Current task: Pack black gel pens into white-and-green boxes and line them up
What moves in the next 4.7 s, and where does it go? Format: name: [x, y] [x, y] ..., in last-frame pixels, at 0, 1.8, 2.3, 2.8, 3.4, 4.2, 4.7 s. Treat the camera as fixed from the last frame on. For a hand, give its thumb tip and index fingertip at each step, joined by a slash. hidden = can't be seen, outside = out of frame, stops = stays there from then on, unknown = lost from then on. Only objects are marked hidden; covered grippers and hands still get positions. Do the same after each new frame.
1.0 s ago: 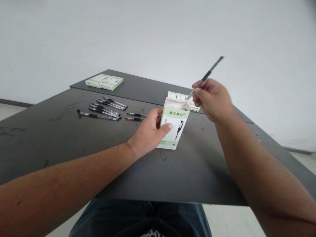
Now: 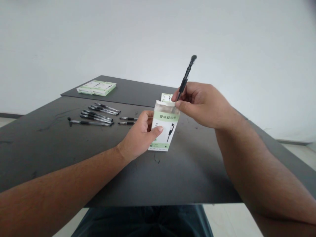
white-and-green pen box: [164, 128] [167, 133] [168, 133] [166, 134] [165, 135] [166, 135] [168, 134]
black gel pen: [128, 123] [128, 123] [147, 113] [164, 104] [192, 76] hidden hidden
black gel pen: [130, 118] [130, 118] [130, 118] [130, 118] [130, 118] [130, 118] [147, 108]
left hand: [165, 126]/[158, 117] [166, 136]/[169, 109] [164, 135]/[170, 110] [164, 134]/[166, 111] [164, 137]/[160, 110] [165, 138]/[159, 110] [167, 138]/[163, 111]

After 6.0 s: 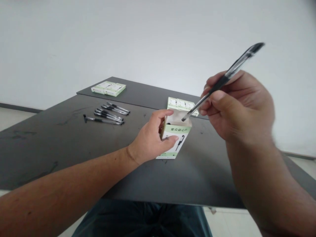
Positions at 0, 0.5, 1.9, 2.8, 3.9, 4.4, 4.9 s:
white-and-green pen box: [174, 137] [172, 138] [177, 144] [179, 145] [180, 146] stops
black gel pen: [222, 82] [184, 118] hidden hidden hidden hidden hidden
left hand: [174, 140]/[170, 113] [173, 137]/[170, 113] [173, 130]/[180, 126] [177, 130]/[175, 129] [179, 129]/[177, 128] [178, 139]/[182, 131] [176, 137]/[178, 130]
right hand: [205, 96]/[211, 86] [186, 121]/[185, 113] [183, 134]/[183, 125] [182, 135]/[185, 130] [183, 136]/[183, 129] [183, 141]/[183, 130] [186, 137]/[181, 131]

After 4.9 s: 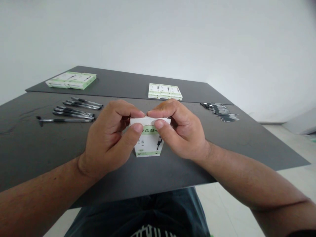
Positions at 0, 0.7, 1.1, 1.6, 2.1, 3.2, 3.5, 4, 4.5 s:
white-and-green pen box: [150, 138] [144, 139] [142, 140] [142, 143] [145, 140] [132, 86] [140, 89] stops
left hand: [142, 127]/[143, 118] [142, 119]/[144, 118] [143, 117]/[142, 118] [147, 129]/[147, 128] [149, 126]/[148, 125] [130, 90]/[125, 80] [139, 94]/[137, 91] [138, 98]/[142, 91] [130, 95]/[133, 87]
right hand: [154, 126]/[147, 119] [157, 122]/[150, 118] [156, 123]/[150, 117] [155, 131]/[147, 126] [155, 131]/[155, 124] [163, 114]/[160, 112] stops

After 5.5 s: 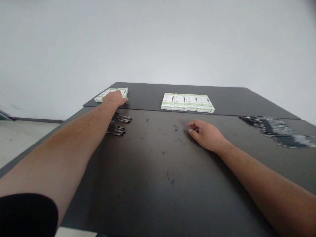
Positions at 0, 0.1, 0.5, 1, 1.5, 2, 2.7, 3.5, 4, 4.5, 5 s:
white-and-green pen box: [120, 93] [120, 94] [129, 82] [194, 120] [189, 123] [185, 127] [184, 127] [175, 133] [173, 130] [202, 162] [198, 185]
bunch of black gel pens: [115, 129] [115, 129] [115, 129] [115, 129] [115, 129] [115, 129] [115, 129] [115, 129] [115, 129] [115, 129] [104, 128]
black gel pen: [113, 134] [113, 134] [113, 134] [113, 134] [113, 134] [113, 134] [113, 134] [113, 134] [113, 134] [113, 134] [87, 141]
left hand: [129, 100]/[120, 95] [129, 100]/[120, 95] [128, 89]/[122, 86] [175, 139]/[179, 129] [174, 140]/[173, 113] [175, 140]/[175, 123] [175, 140]/[173, 128] [176, 137]/[176, 124] [178, 141]/[174, 124] [191, 184]/[191, 148] [186, 190]/[195, 148]
right hand: [190, 131]/[186, 126] [190, 131]/[186, 126] [189, 130]/[185, 125] [191, 119]/[187, 119] [189, 130]/[184, 117] [183, 136]/[179, 124] [181, 140]/[178, 125] [178, 145]/[183, 131] [180, 149]/[182, 146] [156, 132]/[153, 124] [116, 136]/[115, 127]

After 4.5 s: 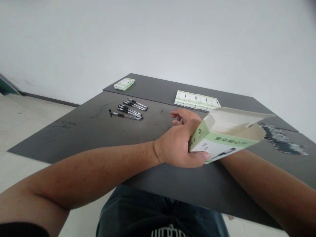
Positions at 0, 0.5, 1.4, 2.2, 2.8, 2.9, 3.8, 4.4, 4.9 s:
white-and-green pen box: [222, 138] [223, 145] [211, 149] [187, 152] [188, 152] [188, 152] [193, 157] [194, 155] [194, 153]
bunch of black gel pens: [129, 111] [129, 111] hidden [197, 124] stops
black gel pen: [125, 116] [125, 117] hidden [197, 128] [197, 129] [197, 130] [197, 133] stops
left hand: [206, 158]/[208, 133] [206, 158]/[216, 129] [200, 150]/[205, 136] [184, 143]/[183, 141] [185, 145]/[183, 141] [187, 148]/[184, 142] [186, 172]/[195, 144] [189, 163]/[192, 141] [123, 101]/[107, 103]
right hand: [172, 121]/[169, 114] [134, 121]/[132, 112] unknown

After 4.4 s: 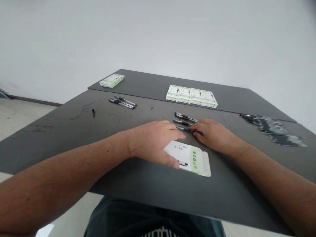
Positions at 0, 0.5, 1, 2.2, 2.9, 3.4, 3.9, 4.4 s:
small black pen cap: [93, 112] [93, 112] [99, 109] [243, 106] [248, 116] [245, 116] hidden hidden
left hand: [177, 164]/[182, 139] [105, 99]/[87, 102] [107, 109]/[100, 109] [182, 113]/[181, 112] [188, 127]/[184, 126] [187, 131]/[185, 129] [180, 171]/[190, 143] [179, 169]/[188, 139]
right hand: [194, 132]/[188, 130] [197, 127]/[192, 123] [199, 125]/[194, 121] [243, 111]/[238, 112] [253, 122]/[250, 121] [249, 121]/[248, 121] [208, 118]/[206, 117] [192, 131]/[186, 124]

